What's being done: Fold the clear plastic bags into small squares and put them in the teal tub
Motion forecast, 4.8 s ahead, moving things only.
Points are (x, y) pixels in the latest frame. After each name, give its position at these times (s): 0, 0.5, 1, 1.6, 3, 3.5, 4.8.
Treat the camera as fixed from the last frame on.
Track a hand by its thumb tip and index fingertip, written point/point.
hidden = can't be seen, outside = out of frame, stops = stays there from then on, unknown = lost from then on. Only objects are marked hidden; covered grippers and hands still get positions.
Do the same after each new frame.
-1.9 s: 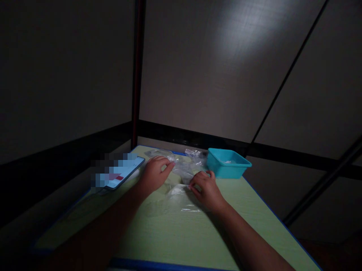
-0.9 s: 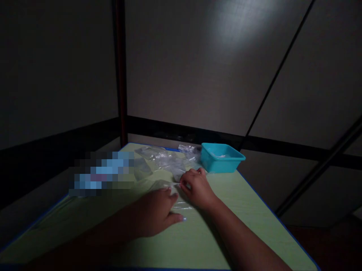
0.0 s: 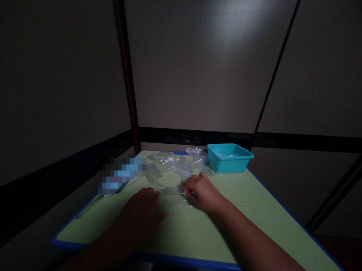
clear plastic bag: (172, 199) (179, 197) (182, 196) (189, 197) (191, 199) (191, 197) (183, 195)
left hand: (161, 211)/(160, 198) (171, 202)/(181, 194) (173, 201)/(183, 198) (170, 201)/(181, 198) (175, 207)/(183, 200) (177, 209)/(185, 198) (182, 213)/(186, 192)
right hand: (188, 193)/(187, 194) (192, 200)/(188, 202) (188, 196)/(190, 198) (203, 183)/(208, 185) (206, 195)/(207, 190) (209, 197)/(206, 192) (186, 194)/(184, 180)

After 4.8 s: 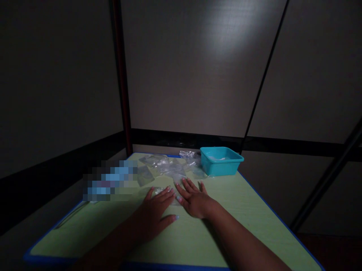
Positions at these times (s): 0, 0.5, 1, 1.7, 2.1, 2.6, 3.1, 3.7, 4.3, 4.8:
clear plastic bag: (175, 199) (170, 198) (163, 197) (160, 195) (158, 195) (163, 196) (167, 201) (165, 196) (166, 194) (176, 197)
left hand: (174, 218)/(178, 196) (173, 217)/(176, 202) (154, 191)/(159, 181) (147, 185)/(154, 184) (143, 180)/(145, 184) (159, 191)/(165, 178) (171, 211)/(173, 190) (167, 203)/(168, 182) (169, 203)/(167, 184) (161, 203)/(161, 186)

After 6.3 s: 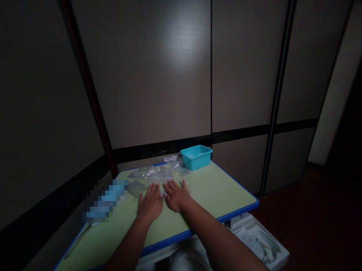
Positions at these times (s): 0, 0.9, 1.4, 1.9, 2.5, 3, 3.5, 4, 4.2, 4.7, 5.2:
clear plastic bag: (163, 193) (165, 195) (165, 195) (164, 195) (165, 195) (168, 194) (167, 195) (164, 197) (167, 195) (170, 193) (171, 193)
left hand: (160, 194)/(158, 185) (158, 196)/(149, 189) unknown

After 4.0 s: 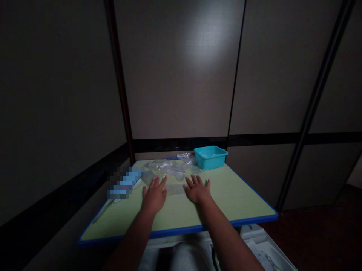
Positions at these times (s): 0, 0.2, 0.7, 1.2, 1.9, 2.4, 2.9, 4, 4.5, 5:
clear plastic bag: (175, 190) (179, 189) (181, 188) (182, 187) (182, 188) (183, 188) (183, 187) (185, 188) (195, 188) (200, 186)
left hand: (165, 189)/(166, 177) (168, 190)/(170, 181) (170, 192)/(171, 185) (175, 196)/(176, 193) (175, 196)/(176, 192) (175, 196)/(178, 188) (176, 197)/(179, 192) (178, 201)/(181, 187) (183, 195)/(187, 183) (191, 202)/(196, 188)
right hand: (185, 184)/(187, 177) (192, 180)/(194, 173) (198, 178)/(198, 177) (195, 180)/(198, 180) (196, 181)/(199, 179) (194, 182)/(198, 181) (195, 182)/(198, 183) (198, 182)/(200, 183) (212, 178)/(214, 180) (210, 177)/(215, 181)

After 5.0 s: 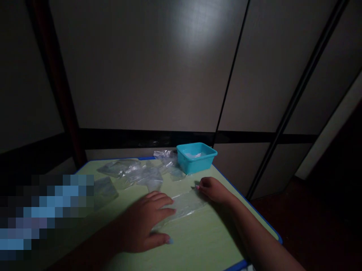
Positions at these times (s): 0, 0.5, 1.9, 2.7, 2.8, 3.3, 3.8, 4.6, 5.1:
clear plastic bag: (184, 204) (183, 205) (183, 199) (176, 195) (175, 195) (169, 200) (158, 213) stops
left hand: (168, 245)/(178, 214) (169, 247)/(179, 218) (168, 238)/(179, 217) (170, 233)/(179, 215) (169, 232)/(179, 215) (168, 225)/(170, 220) (151, 178)/(157, 186) (155, 192)/(154, 192) (150, 203)/(147, 201)
right hand: (197, 187)/(202, 192) (199, 187)/(203, 192) (195, 176)/(201, 181) (180, 174)/(183, 180) (179, 174)/(182, 179) (171, 180)/(175, 186) (167, 187)/(169, 196) (167, 194)/(163, 195) (166, 200)/(169, 202)

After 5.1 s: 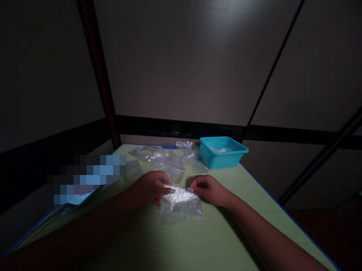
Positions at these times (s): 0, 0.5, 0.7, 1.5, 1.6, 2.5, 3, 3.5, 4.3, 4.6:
left hand: (174, 190)/(170, 187) (164, 195)/(166, 188) (165, 198)/(166, 190) (165, 189)/(163, 190) (164, 187)/(162, 189) (169, 210)/(167, 195) (171, 208)/(167, 195) (171, 212)/(167, 195) (172, 213)/(167, 195) (172, 216)/(166, 195)
right hand: (189, 191)/(191, 193) (190, 192)/(192, 196) (190, 193)/(189, 194) (189, 193)/(185, 188) (189, 193)/(185, 188) (188, 194)/(183, 187) (191, 191)/(183, 190) (195, 194)/(186, 189) (199, 201)/(196, 198) (198, 210)/(194, 196)

